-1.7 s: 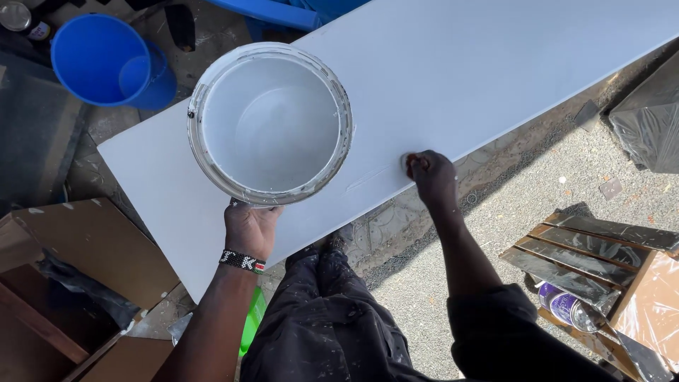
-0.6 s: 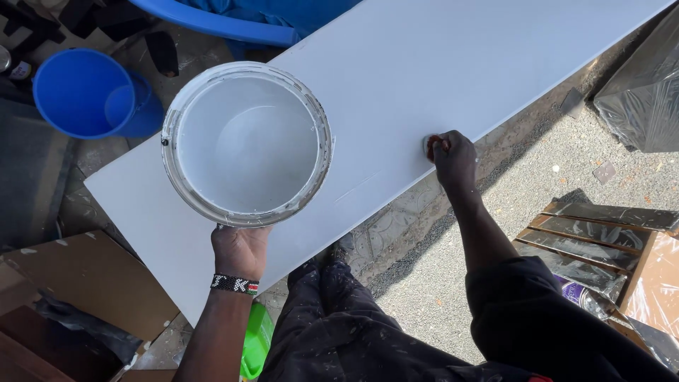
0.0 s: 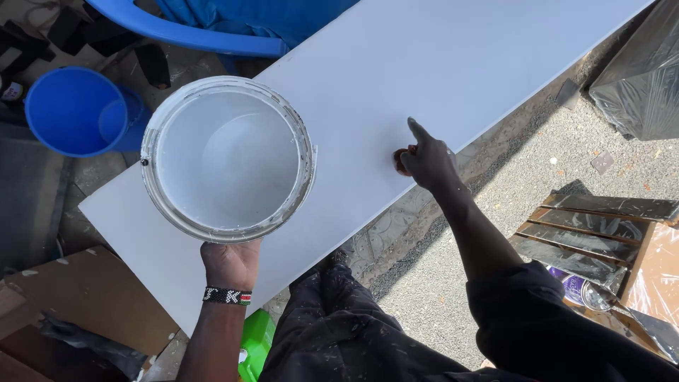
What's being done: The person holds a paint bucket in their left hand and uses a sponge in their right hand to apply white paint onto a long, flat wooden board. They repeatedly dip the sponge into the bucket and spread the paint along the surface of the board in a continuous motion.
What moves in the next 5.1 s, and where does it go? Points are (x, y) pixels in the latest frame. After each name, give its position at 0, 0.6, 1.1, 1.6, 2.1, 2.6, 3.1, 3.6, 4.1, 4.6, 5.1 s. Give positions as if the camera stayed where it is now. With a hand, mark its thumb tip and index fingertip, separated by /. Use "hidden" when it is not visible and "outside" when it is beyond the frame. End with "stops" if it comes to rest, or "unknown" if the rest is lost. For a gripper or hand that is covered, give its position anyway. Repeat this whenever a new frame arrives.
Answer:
white paint bucket: (227, 159) (223, 149) (211, 145) (203, 140) (214, 159) (193, 152) (192, 198) (233, 236) (243, 310) (224, 334) (191, 375)
paint-soaked orange sponge: (402, 160) (324, 212) (295, 225) (247, 274) (246, 274) (246, 274) (313, 263) (241, 367) (220, 331) outside outside
left hand: (230, 209)/(227, 184) (225, 204)/(223, 178) (208, 194)/(210, 171) (185, 205)/(188, 184) (185, 217)/(183, 196) (169, 222)/(162, 202) (178, 267)/(156, 239) (224, 307)/(196, 276) (212, 370)/(176, 317) (185, 378)/(157, 329) outside/(139, 352)
right hand: (404, 156)/(409, 124) (323, 220)/(323, 215) (290, 237)/(292, 231) (248, 277)/(251, 270) (296, 209)/(300, 207) (242, 271)/(246, 271) (315, 253)/(315, 268) (238, 379)/(224, 340) (221, 334)/(212, 314) outside outside

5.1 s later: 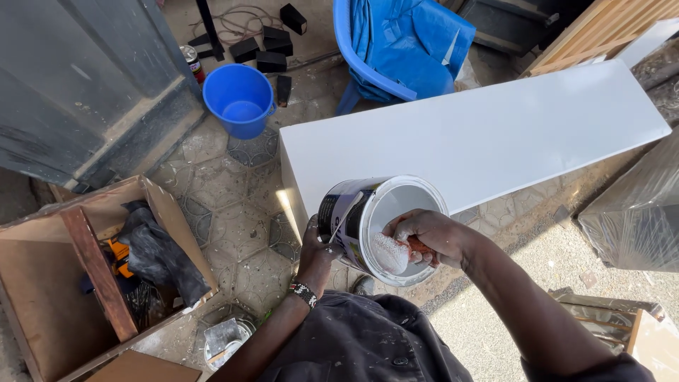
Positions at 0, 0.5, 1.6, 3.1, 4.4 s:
white paint bucket: (380, 227) (376, 226) (329, 152) (319, 155) (311, 149)
paint-soaked orange sponge: (395, 253) (403, 250) (319, 251) (383, 229) (284, 248)
left hand: (348, 247)/(332, 212) (344, 246)/(338, 221) (308, 187)/(308, 181) (296, 196)/(293, 181) (292, 189)/(288, 178)
right hand: (399, 242)/(389, 241) (410, 232)/(397, 236) (318, 255)/(322, 251) (380, 229)/(381, 231) (279, 248)/(280, 242)

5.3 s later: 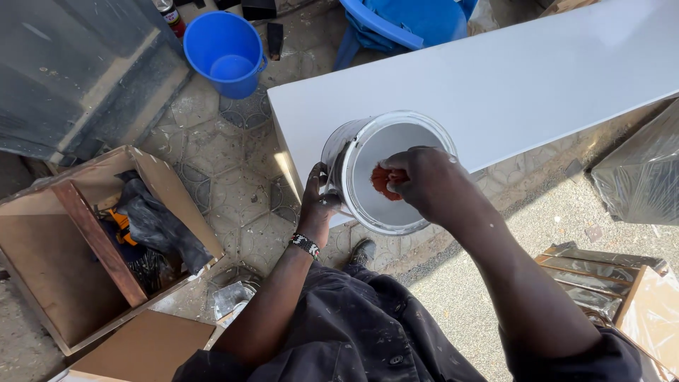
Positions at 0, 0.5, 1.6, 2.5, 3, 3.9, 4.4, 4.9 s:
white paint bucket: (388, 172) (407, 191) (394, 194) (403, 198) (406, 201) (397, 186) (354, 160) (318, 129)
paint-soaked orange sponge: (386, 181) (389, 197) (405, 220) (391, 199) (418, 207) (414, 206) (435, 218) (328, 231)
left hand: (339, 199)/(328, 160) (356, 211)/(343, 168) (357, 212)/(342, 173) (363, 210)/(351, 178) (372, 213)/(356, 178) (363, 207)/(349, 186) (321, 200)/(311, 188) (298, 177)/(300, 177)
right hand: (391, 185)/(385, 171) (394, 200)/(391, 186) (412, 210)/(403, 205) (394, 207)/(389, 194) (430, 202)/(423, 200) (429, 202)/(419, 197) (448, 225)/(439, 214) (326, 237)/(329, 233)

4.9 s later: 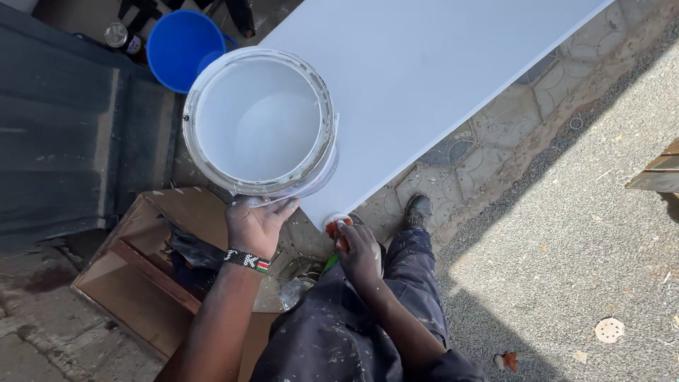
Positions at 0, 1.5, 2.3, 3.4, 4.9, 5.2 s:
white paint bucket: (261, 124) (252, 160) (256, 151) (305, 135) (383, 50) (382, 50)
paint-soaked orange sponge: (337, 226) (321, 247) (301, 259) (371, 200) (455, 125) (560, 34)
left hand: (260, 192)/(264, 190) (251, 222)/(256, 200) (263, 220)/(265, 196) (291, 195)/(296, 168) (375, 92)/(366, 77) (380, 100)/(361, 77)
right hand: (338, 234)/(339, 227) (321, 259)/(317, 248) (298, 265)/(300, 256) (373, 206)/(378, 202) (454, 131)/(456, 124) (569, 38)/(566, 31)

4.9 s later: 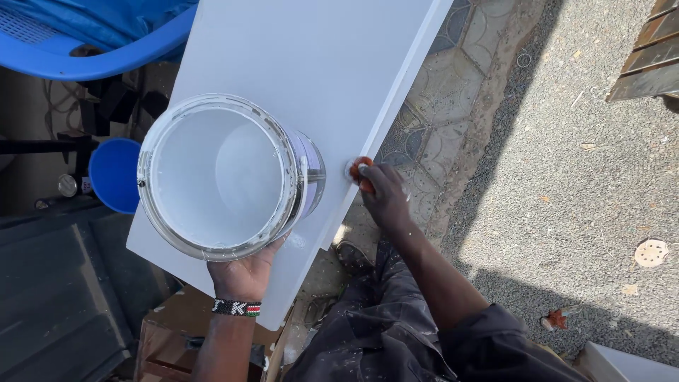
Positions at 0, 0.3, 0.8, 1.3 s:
white paint bucket: (228, 177) (225, 181) (216, 190) (248, 146)
paint-soaked orange sponge: (361, 172) (411, 55) (342, 243) (364, 166)
left hand: (230, 230)/(230, 202) (233, 242)/(226, 202) (221, 251)/(225, 226) (238, 205)/(246, 181)
right hand: (363, 178)/(362, 172) (421, 56)/(415, 49) (338, 250)/(348, 234) (365, 167)/(371, 166)

